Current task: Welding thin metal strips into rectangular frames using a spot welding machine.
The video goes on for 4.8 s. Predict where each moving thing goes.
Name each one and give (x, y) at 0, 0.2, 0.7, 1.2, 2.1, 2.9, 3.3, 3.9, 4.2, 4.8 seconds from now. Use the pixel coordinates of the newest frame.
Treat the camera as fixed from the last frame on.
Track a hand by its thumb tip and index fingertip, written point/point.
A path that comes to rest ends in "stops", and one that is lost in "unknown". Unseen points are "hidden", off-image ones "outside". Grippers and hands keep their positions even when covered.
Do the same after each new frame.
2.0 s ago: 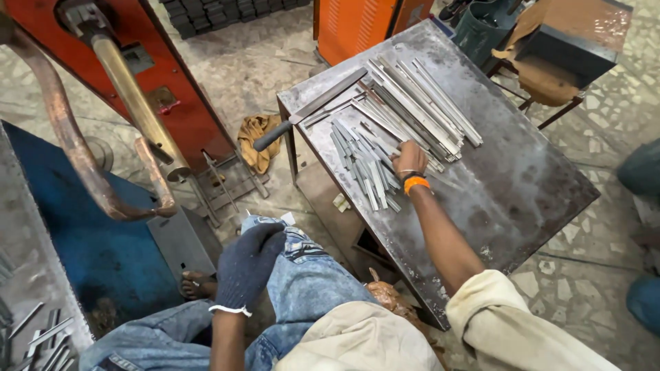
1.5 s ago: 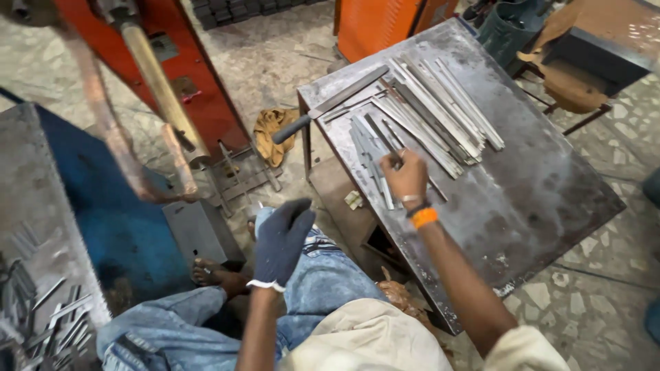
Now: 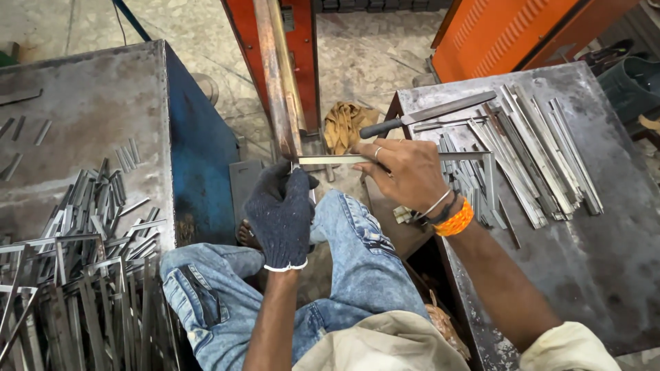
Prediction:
metal strip frame: (397, 158) (394, 155) (402, 148) (368, 202) (263, 227) (268, 259) (275, 262) (269, 257) (280, 254) (403, 184)
long rusty metal strip: hidden hidden hidden (504, 207) (500, 177) (334, 241) (329, 241) (325, 243) (335, 236) (401, 126)
left hand: (298, 171)/(298, 165) (299, 169)/(299, 164) (310, 175)/(304, 156) (352, 229)/(367, 222) (260, 222)/(256, 204) (265, 248)/(244, 211) (274, 247)/(264, 214) (272, 244)/(266, 212) (287, 247)/(275, 216) (308, 173)/(267, 153)
right hand: (359, 166)/(357, 148) (359, 164)/(355, 146) (366, 159)/(365, 142) (372, 187)/(351, 195) (495, 181)/(499, 181) (326, 233)/(325, 191) (322, 230)/(320, 189) (318, 229)/(316, 189) (326, 226)/(322, 181) (362, 146)/(351, 132)

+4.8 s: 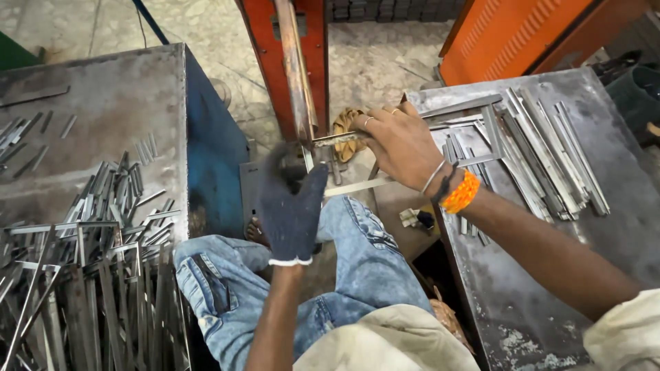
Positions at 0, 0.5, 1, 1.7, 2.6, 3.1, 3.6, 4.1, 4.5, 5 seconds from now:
metal strip frame: (404, 176) (412, 181) (410, 186) (411, 184) (403, 204) (362, 241) (266, 263) (253, 257) (235, 233) (238, 223)
long rusty metal strip: (402, 121) (407, 130) (403, 132) (404, 133) (398, 156) (361, 188) (245, 213) (227, 209) (218, 179) (219, 172)
left hand: (314, 163)/(277, 144) (318, 163)/(306, 145) (317, 165)/(307, 146) (319, 165)/(273, 137) (305, 187)/(265, 165) (347, 202)/(352, 191) (314, 194)/(320, 185) (215, 183)/(254, 216) (213, 150)/(247, 186) (215, 144)/(248, 179)
right hand: (366, 142)/(355, 128) (367, 144)/(351, 130) (370, 146)/(352, 135) (372, 147)/(352, 131) (373, 168)/(354, 150) (333, 200)/(313, 182) (358, 206)/(366, 168) (331, 205)/(329, 173) (322, 179)/(321, 151) (321, 170)/(339, 157)

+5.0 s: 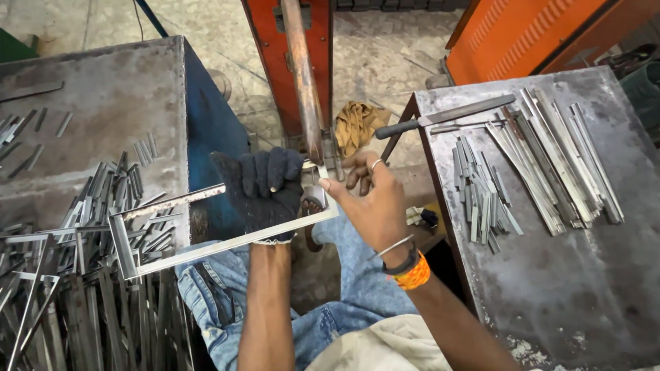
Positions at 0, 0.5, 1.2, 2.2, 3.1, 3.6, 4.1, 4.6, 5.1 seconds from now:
metal strip frame: (237, 241) (238, 235) (42, 307) hidden hidden hidden hidden hidden hidden
long metal strip: hidden hidden hidden hidden hidden hidden (385, 225) (373, 217) (352, 224)
left hand: (213, 156)/(249, 193) (211, 163)/(245, 200) (64, 313)/(27, 330) (387, 229)/(384, 222) (405, 210)/(400, 196) (421, 224)/(418, 210) (422, 220)/(419, 208) (379, 203)/(386, 196) (369, 215)/(370, 212)
right hand: (327, 183)/(346, 170) (329, 172)/(341, 175) (320, 227)/(326, 225) (486, 201)/(490, 199) (442, 226)/(447, 226) (506, 206)/(517, 200) (500, 202)/(507, 194) (462, 167)/(468, 169) (458, 166)/(464, 167)

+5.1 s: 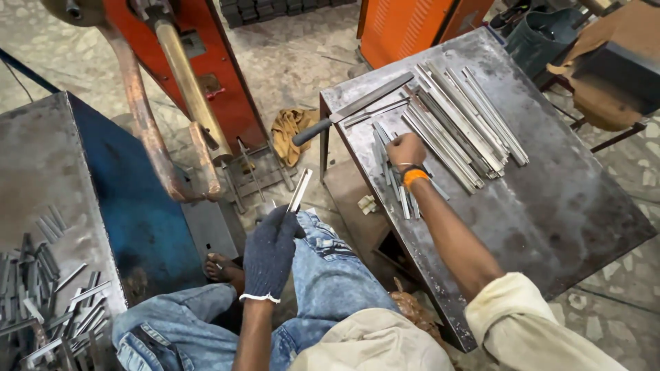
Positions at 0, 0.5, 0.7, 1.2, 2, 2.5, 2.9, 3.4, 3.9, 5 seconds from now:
long metal strip: (278, 229) (271, 244) (252, 250) (149, 271) (113, 253) (116, 251) (127, 254) (310, 220) (389, 167) (347, 210)
short metal strip: hidden hidden (378, 144) (254, 216) (223, 193) (224, 197) (230, 196) (363, 200) (437, 202) hidden
left hand: (291, 216)/(295, 212) (289, 224)/(289, 213) (271, 226)/(270, 221) (194, 239)/(191, 237) (167, 217)/(160, 213) (168, 221)/(164, 215) (166, 225)/(161, 214) (289, 237)/(285, 231) (299, 239)/(295, 233) (303, 222)/(295, 212)
right hand: (386, 146)/(392, 145) (370, 150)/(376, 148) (370, 146)/(377, 145) (257, 228)/(252, 198) (222, 203)/(218, 180) (224, 204)/(217, 179) (231, 206)/(237, 148) (304, 238)/(285, 217) (368, 169)/(378, 164) (321, 211)/(344, 215)

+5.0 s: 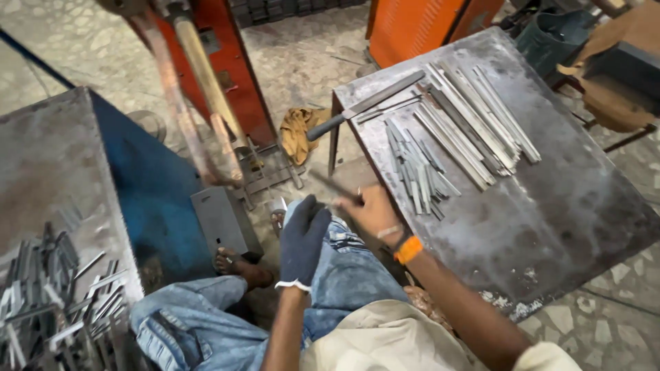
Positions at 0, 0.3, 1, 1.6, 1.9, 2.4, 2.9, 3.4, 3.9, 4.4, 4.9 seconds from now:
long metal strip: (363, 204) (344, 205) (329, 160) (332, 152) (337, 151) (333, 150) (334, 153) (335, 158) (331, 155) (259, 230) (250, 239)
short metal strip: hidden (265, 204) (240, 187) (242, 183) (244, 182) (242, 180) (242, 181) (246, 188) hidden hidden hidden
left hand: (324, 213)/(315, 203) (275, 212)/(273, 204) (244, 199)/(235, 181) (245, 191)/(237, 176) (245, 187)/(230, 169) (243, 186)/(234, 167) (244, 188)/(234, 170) (247, 193)/(217, 168) (307, 227)/(319, 229) (266, 224)/(278, 216) (250, 235)/(245, 221)
right hand: (339, 204)/(360, 208) (321, 213)/(323, 190) (303, 171)/(301, 159) (308, 165)/(305, 154) (310, 165)/(309, 152) (305, 162)/(305, 149) (306, 165)/(308, 154) (309, 170)/(311, 160) (330, 161)/(327, 166) (351, 252)/(354, 254) (445, 148)/(449, 146)

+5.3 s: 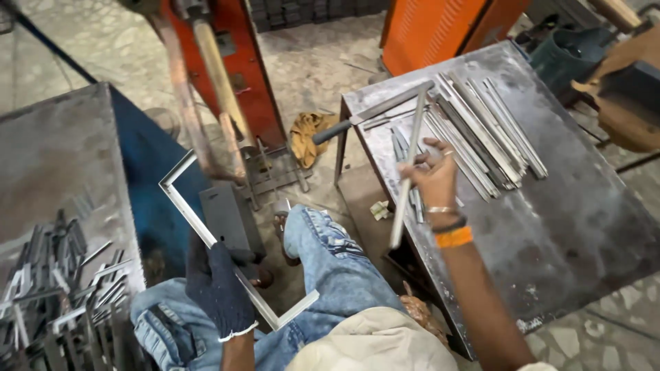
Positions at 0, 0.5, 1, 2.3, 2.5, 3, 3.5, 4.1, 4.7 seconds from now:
long metal strip: (219, 254) (217, 291) (229, 290) (338, 213) (344, 205) (344, 200) (348, 201) (349, 203) (283, 279)
long metal strip: (409, 167) (286, 255) (281, 260) (329, 165) (331, 155) (332, 153) (333, 152) (335, 155) (268, 226)
left hand: (218, 247)/(201, 223) (218, 281)/(191, 253) (229, 280)/(210, 254) (308, 255)/(303, 231) (222, 210)/(194, 204) (244, 188)/(235, 175) (246, 189)/(237, 176) (249, 188)/(239, 174) (275, 222)/(264, 217)
right hand: (401, 167)/(425, 142) (267, 245)/(265, 202) (260, 245)/(258, 204) (298, 184)/(278, 157) (296, 173)/(280, 157) (286, 175)/(272, 159) (287, 173)/(271, 160) (306, 173)/(286, 163) (224, 249)/(207, 230)

